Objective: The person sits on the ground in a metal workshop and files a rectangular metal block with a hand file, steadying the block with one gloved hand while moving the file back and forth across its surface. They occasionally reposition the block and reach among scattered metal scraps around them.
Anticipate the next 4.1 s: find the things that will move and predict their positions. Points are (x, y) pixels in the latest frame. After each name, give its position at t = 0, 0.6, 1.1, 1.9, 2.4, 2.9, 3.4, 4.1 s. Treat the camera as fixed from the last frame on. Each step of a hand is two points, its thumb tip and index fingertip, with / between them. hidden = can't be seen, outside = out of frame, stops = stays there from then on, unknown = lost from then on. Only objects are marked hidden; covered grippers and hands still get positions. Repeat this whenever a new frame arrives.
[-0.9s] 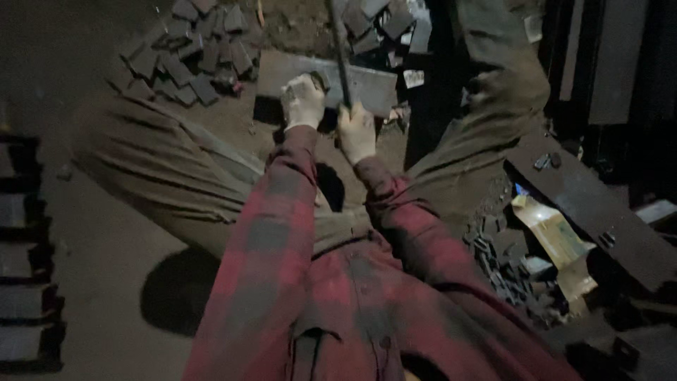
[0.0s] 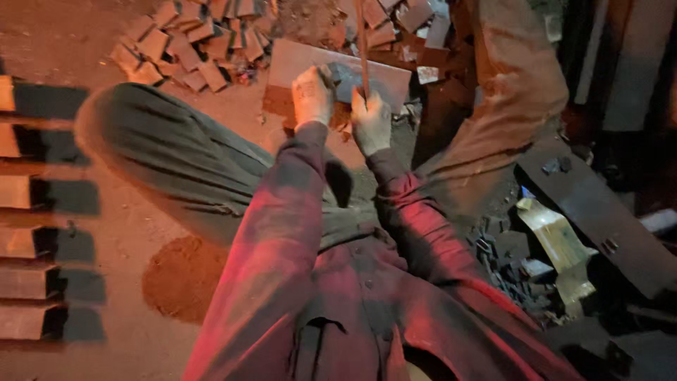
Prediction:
long flat metal file: (363, 44) (372, 73) (382, 66) (377, 52) (352, 50) (353, 49) (360, 50) (370, 27)
small rectangular metal piece: (328, 74) (319, 57) hidden hidden hidden hidden hidden hidden
left hand: (329, 59)/(323, 74) (321, 36)/(318, 43) (246, 4)/outside (324, 41)/(317, 55) (328, 45)/(323, 57) (326, 51)/(316, 60) (342, 55)/(328, 58) (331, 59)/(327, 69)
right hand: (354, 87)/(358, 99) (358, 97)/(357, 113) (349, 105)/(345, 117) (373, 87)/(351, 114) (348, 87)/(343, 108) (353, 81)/(343, 117) (362, 83)/(343, 121) (359, 75)/(353, 84)

